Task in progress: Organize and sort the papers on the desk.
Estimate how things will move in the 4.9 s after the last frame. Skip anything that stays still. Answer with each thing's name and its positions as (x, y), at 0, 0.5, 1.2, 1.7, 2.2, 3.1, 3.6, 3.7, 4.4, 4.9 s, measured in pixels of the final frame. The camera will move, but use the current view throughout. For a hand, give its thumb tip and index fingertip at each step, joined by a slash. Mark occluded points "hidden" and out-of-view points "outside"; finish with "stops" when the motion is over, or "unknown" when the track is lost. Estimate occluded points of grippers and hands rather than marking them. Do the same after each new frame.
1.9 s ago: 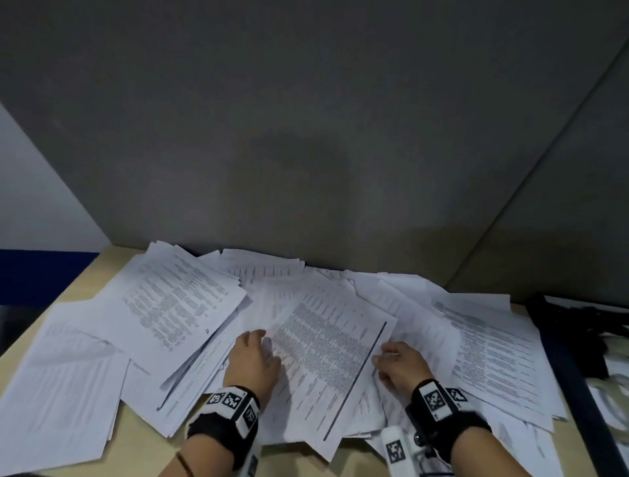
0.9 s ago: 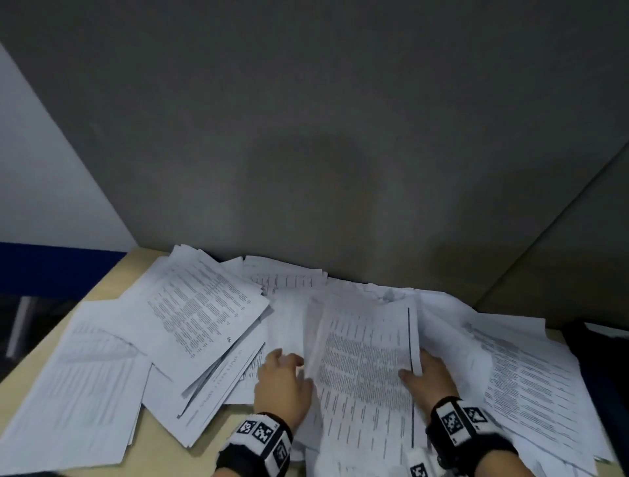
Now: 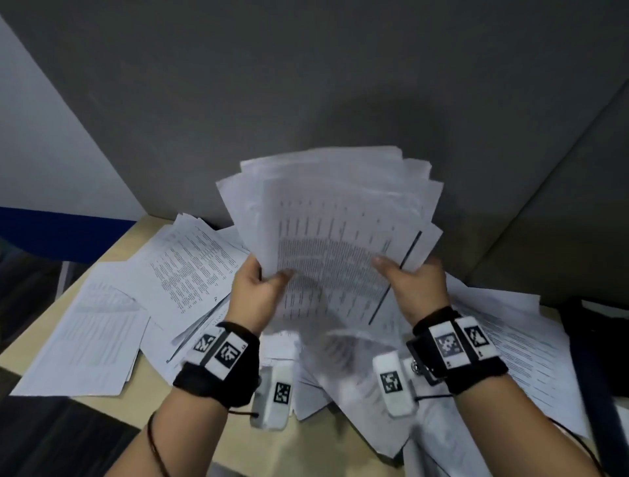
stack of printed papers: (332, 246) (334, 264) (302, 263) (291, 277) (278, 288) (285, 293) (328, 275) (324, 259) (316, 278) (325, 282)
bunch of faintly printed sheets: (359, 379) (359, 379) (389, 352) (385, 344) (377, 340) (397, 296) hidden hidden hidden hidden
left hand: (289, 271)/(285, 253) (287, 271)/(285, 247) (256, 263)/(260, 254) (243, 276)/(249, 267) (230, 287)/(237, 278) (260, 291)/(269, 285) (274, 270)/(278, 268) (277, 261)/(276, 259) (253, 244)/(259, 229) (270, 272)/(280, 258)
right hand: (374, 257)/(388, 244) (363, 274)/(373, 254) (431, 346)/(465, 337) (426, 351)/(439, 360) (402, 349)/(434, 356) (440, 318)/(448, 307) (369, 295)/(378, 278) (367, 275)/(382, 264) (379, 280)/(395, 251) (378, 298)/(384, 275)

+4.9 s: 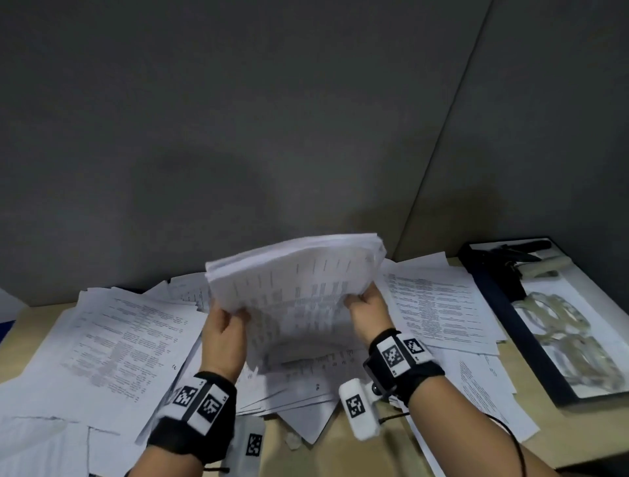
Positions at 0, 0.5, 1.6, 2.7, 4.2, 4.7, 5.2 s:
stack of printed papers: (297, 300) (258, 306) (244, 301) (301, 297) (295, 291) (303, 302) (327, 259)
left hand: (240, 311)/(247, 294) (209, 320)/(214, 310) (192, 328)/(203, 310) (234, 300)/(246, 292) (243, 270)/(214, 238) (231, 246)/(242, 257) (214, 312)/(233, 320)
right hand: (347, 296)/(344, 274) (369, 337)/(369, 338) (344, 315)/(346, 321) (349, 254)/(352, 245) (343, 296)/(358, 255) (338, 305)/(344, 287) (356, 269)/(362, 266)

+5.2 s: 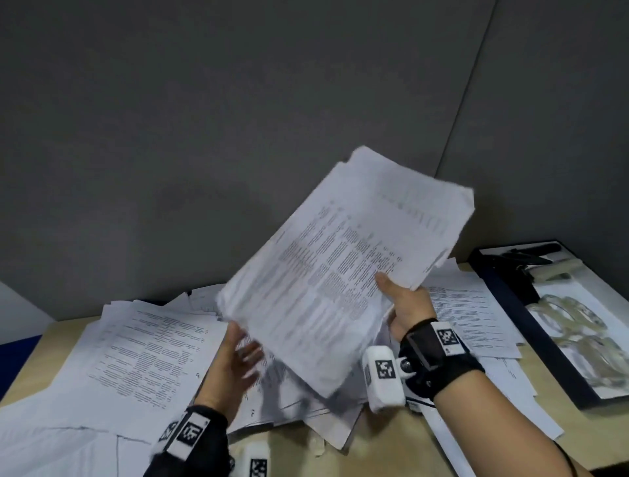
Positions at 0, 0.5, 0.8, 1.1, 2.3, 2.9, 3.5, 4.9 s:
stack of printed papers: (344, 266) (306, 356) (304, 354) (305, 355) (330, 346) (326, 320) (313, 283) (325, 304)
left hand: (240, 318)/(255, 327) (257, 399)/(258, 387) (253, 394)/(244, 382) (255, 382)/(254, 379) (303, 362)/(298, 371) (290, 345)/(250, 300) (254, 307)/(255, 298) (317, 298)/(298, 241)
right hand: (372, 275)/(377, 272) (400, 337)/(434, 330) (382, 321)/(384, 314) (361, 331)/(362, 318) (377, 312)/(373, 311) (366, 307)/(362, 292) (365, 268)/(361, 251) (364, 296)/(360, 288)

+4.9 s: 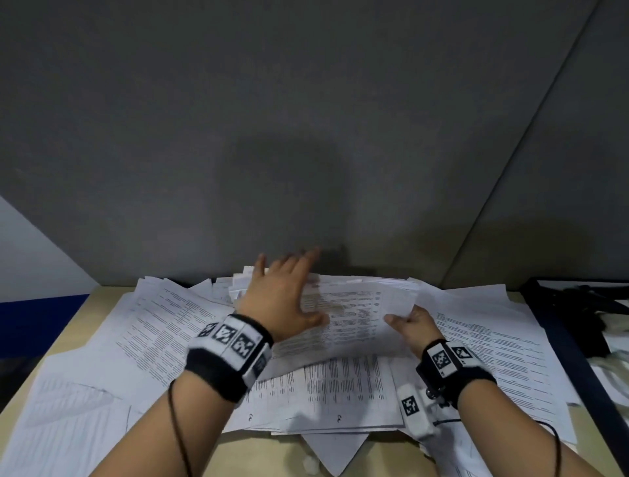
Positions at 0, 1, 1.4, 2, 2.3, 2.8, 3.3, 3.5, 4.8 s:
stack of printed papers: (339, 320) (339, 285) (338, 267) (335, 295) (336, 306) (349, 348) (330, 366) (333, 372) (330, 381)
printed sheets with dense text: (496, 354) (496, 354) (496, 354) (496, 354) (496, 354) (496, 354) (495, 354) (485, 349) (365, 374)
left hand: (329, 315)/(318, 249) (274, 282)/(283, 287) (282, 276)/(285, 255) (284, 283)/(282, 266) (292, 311)/(290, 293) (306, 336)/(307, 330) (289, 361)/(291, 356) (292, 362)/(294, 360) (312, 379)/(307, 370)
right hand: (386, 315)/(383, 306) (382, 286)/(375, 288) (374, 283)/(380, 268) (376, 293)/(379, 280) (374, 313)/(377, 300) (401, 339)/(400, 324) (437, 405)/(430, 342) (423, 378)/(428, 330) (400, 418)/(373, 414)

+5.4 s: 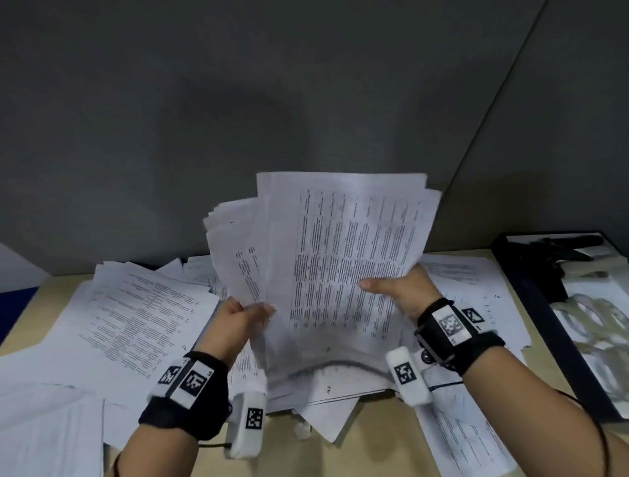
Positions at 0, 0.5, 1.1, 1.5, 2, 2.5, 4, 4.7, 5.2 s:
stack of printed papers: (324, 275) (309, 287) (307, 280) (319, 289) (320, 289) (317, 316) (337, 333) (336, 330) (321, 292)
printed sheets with short columns: (477, 300) (477, 300) (477, 300) (477, 300) (477, 300) (477, 300) (491, 276) hidden hidden
left hand: (277, 310)/(275, 307) (265, 293)/(262, 273) (248, 282)/(248, 262) (269, 288)/(262, 265) (296, 299)/(285, 287) (283, 318)/(280, 329) (300, 338)/(300, 340) (286, 297)/(293, 299) (302, 301)/(280, 276)
right hand: (360, 287)/(365, 260) (353, 288)/(358, 259) (361, 274)/(381, 226) (371, 284)/(376, 249) (366, 270)/(366, 250) (392, 317)/(388, 300) (526, 272)/(529, 257) (373, 301)/(369, 290) (354, 277)/(366, 251)

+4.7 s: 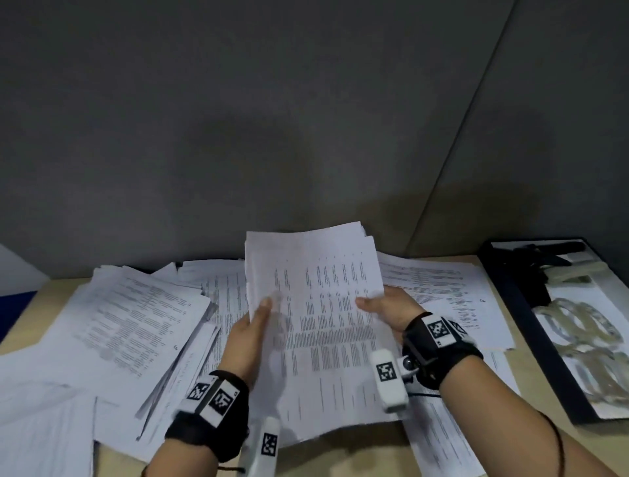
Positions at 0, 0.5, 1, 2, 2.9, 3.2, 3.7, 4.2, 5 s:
stack of printed papers: (319, 329) (303, 292) (305, 304) (322, 349) (276, 348) (323, 362) (324, 275) (320, 284) (321, 345)
printed sheet with long table: (442, 428) (442, 428) (442, 428) (438, 387) (340, 351) hidden hidden hidden hidden
left hand: (271, 297)/(279, 300) (282, 298)/(265, 276) (274, 304)/(269, 302) (290, 347)/(284, 350) (280, 331)/(280, 344) (297, 352)/(286, 346) (301, 294)/(292, 283) (309, 311)/(296, 290) (289, 338)/(284, 340)
right hand: (356, 302)/(353, 292) (336, 278)/(348, 254) (360, 300)/(366, 285) (451, 374)/(483, 345) (379, 327)/(380, 315) (360, 329)/(378, 312) (372, 278)/(379, 258) (365, 298)/(364, 274) (394, 344)/(397, 304)

